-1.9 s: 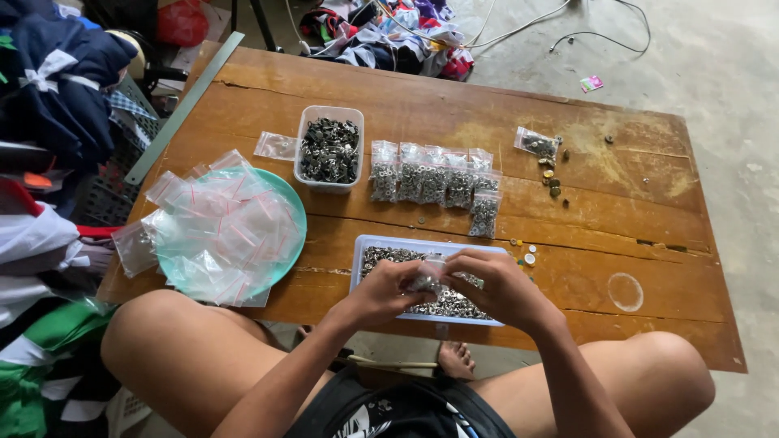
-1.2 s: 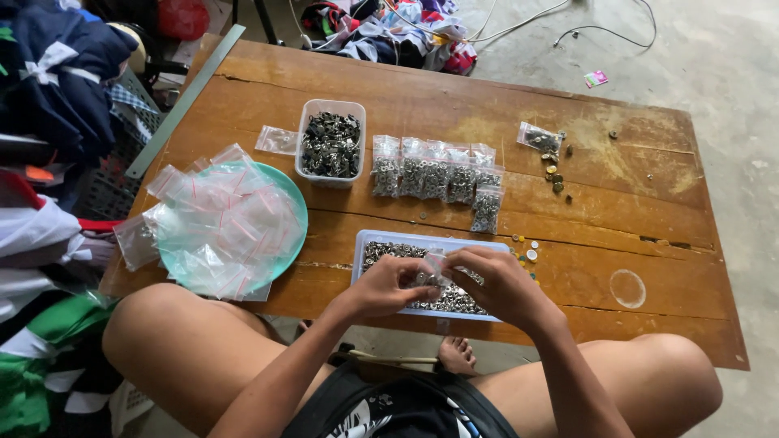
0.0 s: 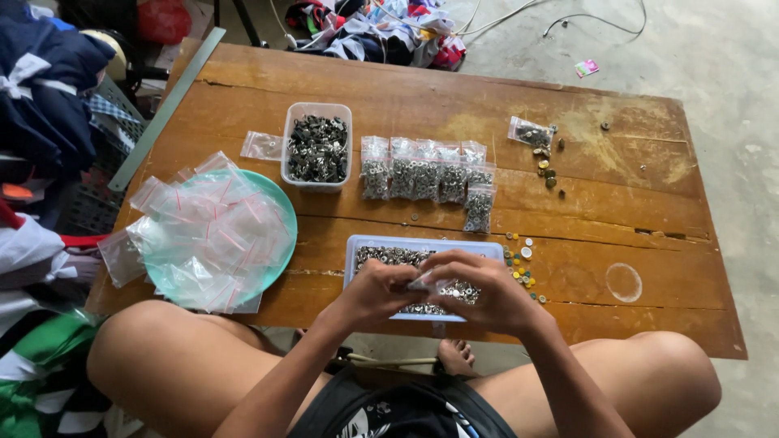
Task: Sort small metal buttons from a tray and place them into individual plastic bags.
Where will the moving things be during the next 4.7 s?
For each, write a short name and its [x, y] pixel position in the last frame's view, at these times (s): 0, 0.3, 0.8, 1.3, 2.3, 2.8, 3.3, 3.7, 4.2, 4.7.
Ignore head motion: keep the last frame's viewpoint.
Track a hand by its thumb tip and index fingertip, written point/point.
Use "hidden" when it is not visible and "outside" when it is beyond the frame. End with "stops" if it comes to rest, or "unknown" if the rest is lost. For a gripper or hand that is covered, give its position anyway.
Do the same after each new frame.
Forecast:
small clear zip bag: [421, 283] [420, 283] [420, 282] [424, 278] [433, 280] [422, 279] [408, 276] [380, 251] [370, 245] [369, 247]
left hand: [427, 296]/[422, 296] [439, 304]/[431, 301] [434, 297]/[428, 298] [432, 296]/[429, 295] [439, 303]/[436, 302] [435, 293]/[431, 295] [441, 292]/[436, 255] [410, 260]/[396, 235] [387, 246]/[383, 225] [387, 249]/[383, 229]
right hand: [429, 299]/[425, 286] [434, 285]/[436, 286] [435, 279]/[431, 284] [438, 271]/[434, 276] [440, 271]/[434, 277] [434, 279]/[429, 284] [423, 287]/[414, 273] [430, 265]/[422, 255] [386, 289]/[381, 272] [443, 288]/[441, 283]

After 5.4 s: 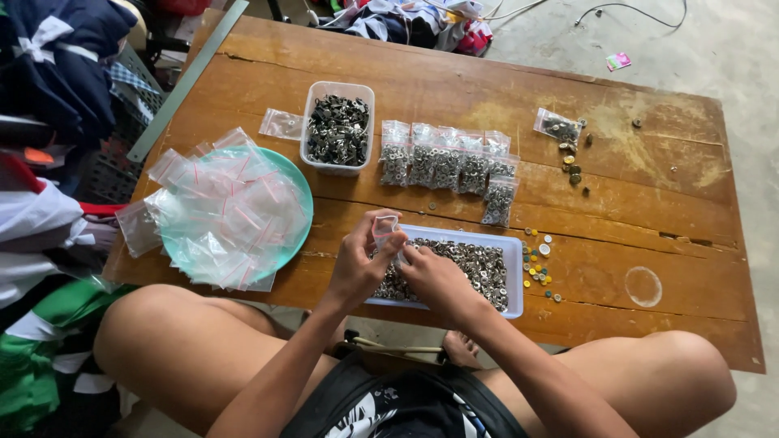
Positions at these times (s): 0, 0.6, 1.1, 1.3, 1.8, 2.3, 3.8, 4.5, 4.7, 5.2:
small clear zip bag: [385, 231] [406, 248] [415, 253] [423, 261] [429, 271] [432, 271] [428, 269] [427, 270] [426, 271] [420, 259]
pinch of small metal buttons: hidden [449, 261] [454, 263] [465, 259] [458, 263] [461, 257] hidden hidden hidden hidden
left hand: [404, 236]/[399, 216] [431, 257]/[426, 232] [436, 264]/[432, 238] [440, 274]/[436, 246] [443, 283]/[443, 254] [443, 285]/[444, 255] [441, 281]/[441, 255] [442, 282]/[441, 260] [441, 283]/[442, 260] [439, 271]/[434, 254]
right hand: [416, 274]/[403, 267] [455, 265]/[444, 253] [458, 268]/[448, 251] [466, 266]/[457, 249] [458, 271]/[446, 253] [458, 265]/[448, 247] [458, 261]/[442, 253] [452, 268]/[436, 254] [455, 258]/[442, 247] [470, 264]/[461, 263]

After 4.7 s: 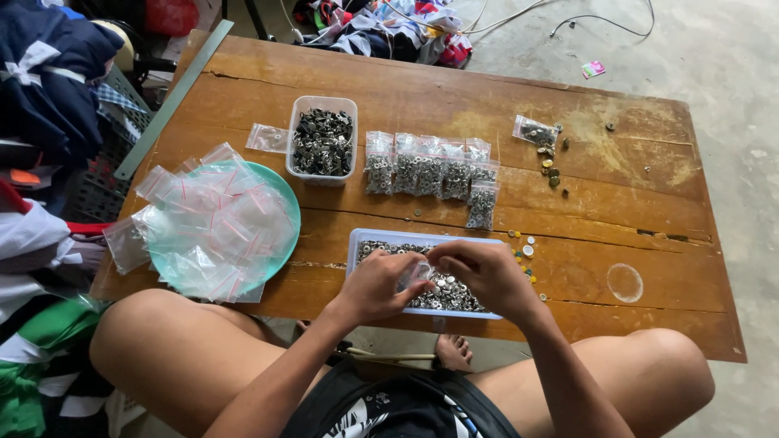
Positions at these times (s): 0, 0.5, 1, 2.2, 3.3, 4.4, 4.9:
small clear zip bag: [414, 275] [407, 264] [392, 251] [411, 293] [398, 255] [410, 263] [416, 273]
left hand: [429, 287]/[429, 264] [426, 275]/[421, 259] [416, 259]/[402, 244] [437, 299]/[419, 288] [419, 261]/[410, 248] [431, 273]/[420, 262] [437, 285]/[420, 273]
right hand: [441, 261]/[427, 251] [458, 268]/[448, 267] [459, 267]/[449, 266] [445, 314]/[441, 297] [475, 267]/[460, 263] [452, 255]/[439, 249] [436, 270]/[433, 259]

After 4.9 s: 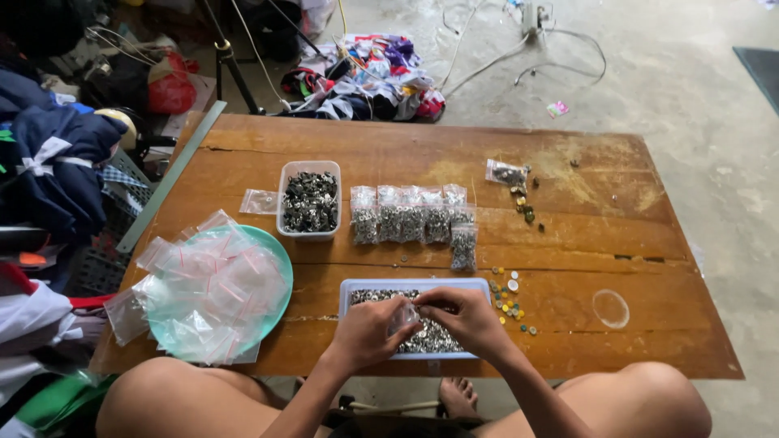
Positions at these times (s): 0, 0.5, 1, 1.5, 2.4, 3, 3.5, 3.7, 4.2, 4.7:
small clear zip bag: [403, 318] [405, 316] [403, 317] [400, 314] [402, 309] [387, 298] [392, 300] [394, 299] [399, 306] [402, 309]
left hand: [423, 327]/[406, 317] [424, 328]/[409, 311] [424, 328]/[409, 315] [422, 324]/[407, 313] [416, 316]/[410, 311] [408, 303]/[392, 290] [413, 309]/[394, 291] [414, 309]/[397, 290] [419, 319]/[411, 298] [420, 320]/[411, 304]
right hand: [419, 313]/[416, 302] [418, 305]/[416, 302] [412, 309]/[413, 303] [412, 307]/[410, 295] [423, 296]/[421, 285] [437, 309]/[433, 311] [453, 306]/[452, 305] [448, 303]/[444, 304] [459, 306]/[450, 300] [448, 298]/[447, 303]

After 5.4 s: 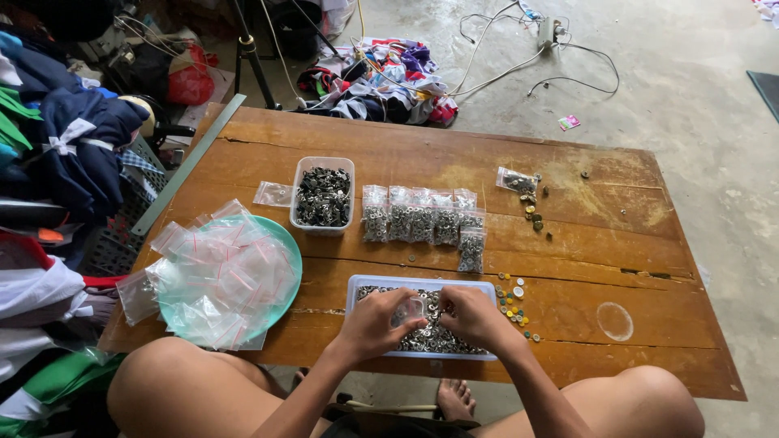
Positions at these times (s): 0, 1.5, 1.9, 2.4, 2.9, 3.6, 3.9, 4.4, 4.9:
right hand: [446, 317]/[447, 315] [439, 304]/[434, 294] [431, 305]/[424, 296] [437, 292]/[429, 285] [427, 306]/[421, 295] [428, 302]/[421, 293] [432, 296]/[423, 287] [444, 288]/[439, 277] [465, 310]/[455, 302]

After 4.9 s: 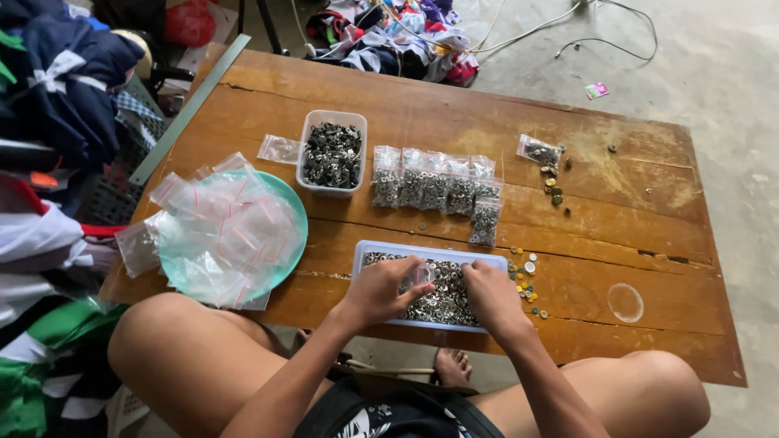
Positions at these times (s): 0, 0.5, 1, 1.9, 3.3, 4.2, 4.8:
small clear zip bag: [415, 276] [417, 276] [418, 279] [420, 279] [422, 278] [396, 256] [396, 257]
pinch of small metal buttons: hidden hidden [458, 282] [450, 268] hidden hidden hidden
left hand: [431, 291]/[424, 275] [430, 290]/[424, 276] [432, 290]/[425, 275] [436, 291]/[433, 276] [440, 291]/[434, 279] [418, 257]/[406, 246] [416, 255]/[407, 246]
right hand: [476, 284]/[465, 275] [473, 286]/[467, 280] [458, 289]/[454, 284] [456, 264]/[445, 255] [451, 264]/[438, 255] [469, 263]/[463, 258] [425, 280]/[432, 274]

